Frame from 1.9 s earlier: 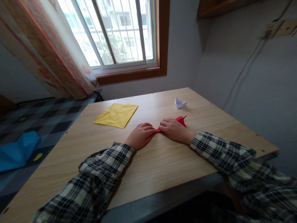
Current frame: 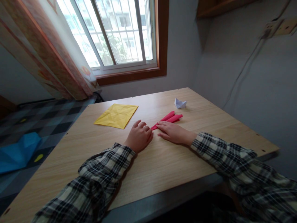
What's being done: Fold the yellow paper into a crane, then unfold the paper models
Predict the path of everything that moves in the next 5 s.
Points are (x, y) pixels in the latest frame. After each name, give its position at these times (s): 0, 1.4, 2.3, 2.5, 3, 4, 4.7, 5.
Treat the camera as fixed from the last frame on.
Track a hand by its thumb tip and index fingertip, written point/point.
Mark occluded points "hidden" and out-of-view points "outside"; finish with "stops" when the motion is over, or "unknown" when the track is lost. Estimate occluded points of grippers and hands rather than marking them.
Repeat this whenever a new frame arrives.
left hand: (154, 133)/(151, 135) (150, 137)/(146, 140) (154, 138)/(158, 131) stops
right hand: (158, 135)/(155, 128) (158, 134)/(155, 127) (158, 136)/(154, 127) (157, 137)/(154, 127) (158, 134)/(157, 124) (162, 128)/(166, 118) (164, 123)/(170, 112) (158, 137)/(156, 124)

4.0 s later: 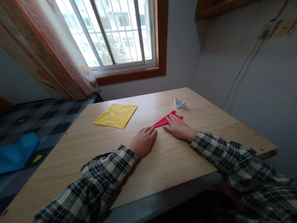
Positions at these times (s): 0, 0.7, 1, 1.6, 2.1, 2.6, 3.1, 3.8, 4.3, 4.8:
red paper airplane: (166, 121) (165, 120) (166, 120) (167, 119) (166, 120) (165, 121) (165, 125) (166, 126) (165, 127) (165, 129)
left hand: (156, 138)/(159, 134) (156, 138)/(158, 133) (156, 138)/(158, 133) (156, 138)/(158, 132) (156, 138)/(158, 133) (152, 130)/(152, 128) (153, 131)/(156, 130) (153, 130)/(155, 130) (152, 132)/(151, 132) (152, 132)/(150, 134)
right hand: (162, 127)/(165, 118) (164, 123)/(170, 112) (158, 136)/(156, 123) (158, 136)/(155, 126) (160, 133)/(158, 123) (158, 135)/(155, 127) (161, 129)/(160, 128) (161, 129)/(163, 129) (160, 131)/(161, 130) (159, 134)/(161, 130)

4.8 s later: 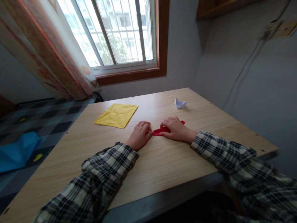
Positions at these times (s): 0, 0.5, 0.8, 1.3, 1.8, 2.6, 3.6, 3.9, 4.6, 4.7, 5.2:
red paper airplane: (166, 129) (166, 127) (166, 124) (166, 123) (166, 125) (167, 128) (164, 128) (165, 128) (166, 126) stops
left hand: (153, 132)/(150, 134) (154, 132)/(154, 133) (153, 128)/(152, 130) (151, 130)/(149, 131) (153, 130)/(151, 132) (156, 133)/(156, 135) (152, 130)/(151, 133) (151, 130)/(152, 132) (152, 133)/(159, 130) stops
right hand: (159, 134)/(162, 130) (160, 131)/(165, 129) (166, 126)/(164, 126) (171, 121)/(168, 121) (172, 122)/(169, 123) (161, 133)/(162, 134) (165, 126)/(168, 127) (165, 126)/(168, 126) (167, 122)/(170, 121) (168, 121)/(172, 121) (172, 117)/(174, 116)

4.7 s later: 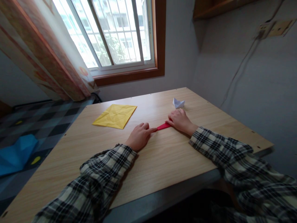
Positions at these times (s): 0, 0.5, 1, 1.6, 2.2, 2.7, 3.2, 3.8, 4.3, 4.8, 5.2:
red paper airplane: (165, 126) (165, 124) (158, 119) (158, 118) (159, 118) (158, 119) (159, 119) (160, 120) (163, 119) (159, 124) (159, 125)
left hand: (150, 133)/(157, 130) (150, 133)/(157, 130) (151, 131)/(153, 130) (150, 131)/(154, 127) (152, 131)/(157, 127) (152, 131)/(156, 126) (152, 131)/(156, 127) (152, 131)/(156, 128) (149, 128)/(152, 126) (155, 133)/(158, 132) (156, 136)/(158, 136)
right hand: (166, 121)/(170, 120) (171, 116)/(172, 115) (158, 131)/(152, 128) (158, 130)/(153, 126) (160, 125)/(156, 124) (162, 123)/(158, 122) (167, 118)/(166, 114) (158, 128)/(154, 127) (163, 124)/(161, 125) (162, 129)/(158, 130) (162, 129)/(158, 131)

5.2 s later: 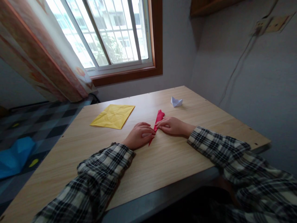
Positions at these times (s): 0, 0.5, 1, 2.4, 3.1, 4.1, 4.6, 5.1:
left hand: (154, 136)/(157, 136) (153, 138)/(157, 135) (154, 139)/(157, 135) (152, 142)/(156, 137) (152, 142)/(157, 132) (150, 141)/(152, 132) (145, 138)/(153, 131) (146, 132)/(149, 124)
right hand: (160, 128)/(156, 130) (160, 128)/(156, 129) (161, 128)/(156, 130) (161, 128)/(156, 130) (161, 127)/(158, 128) (156, 139)/(153, 142) (162, 120)/(163, 124) (165, 120)/(160, 117)

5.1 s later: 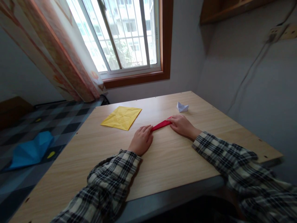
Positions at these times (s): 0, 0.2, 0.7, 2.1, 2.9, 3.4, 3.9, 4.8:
red paper airplane: (163, 124) (163, 123) (162, 124) (166, 125) (194, 99) (193, 108) stops
yellow paper sheet: (122, 118) (122, 118) (122, 118) (122, 118) (122, 118) (122, 118) (121, 117) (146, 116)
left hand: (152, 135)/(155, 127) (150, 133)/(152, 128) (154, 134)/(156, 134) (150, 132)/(154, 129) (146, 128)/(149, 123) (146, 128)/(149, 124) (135, 127)/(134, 121) (146, 130)/(148, 131)
right hand: (171, 124)/(166, 122) (170, 124)/(165, 120) (167, 126)/(167, 126) (174, 123)/(173, 124) (202, 104)/(202, 104) (198, 110)/(199, 109) (194, 106)/(194, 102) (160, 129)/(155, 125)

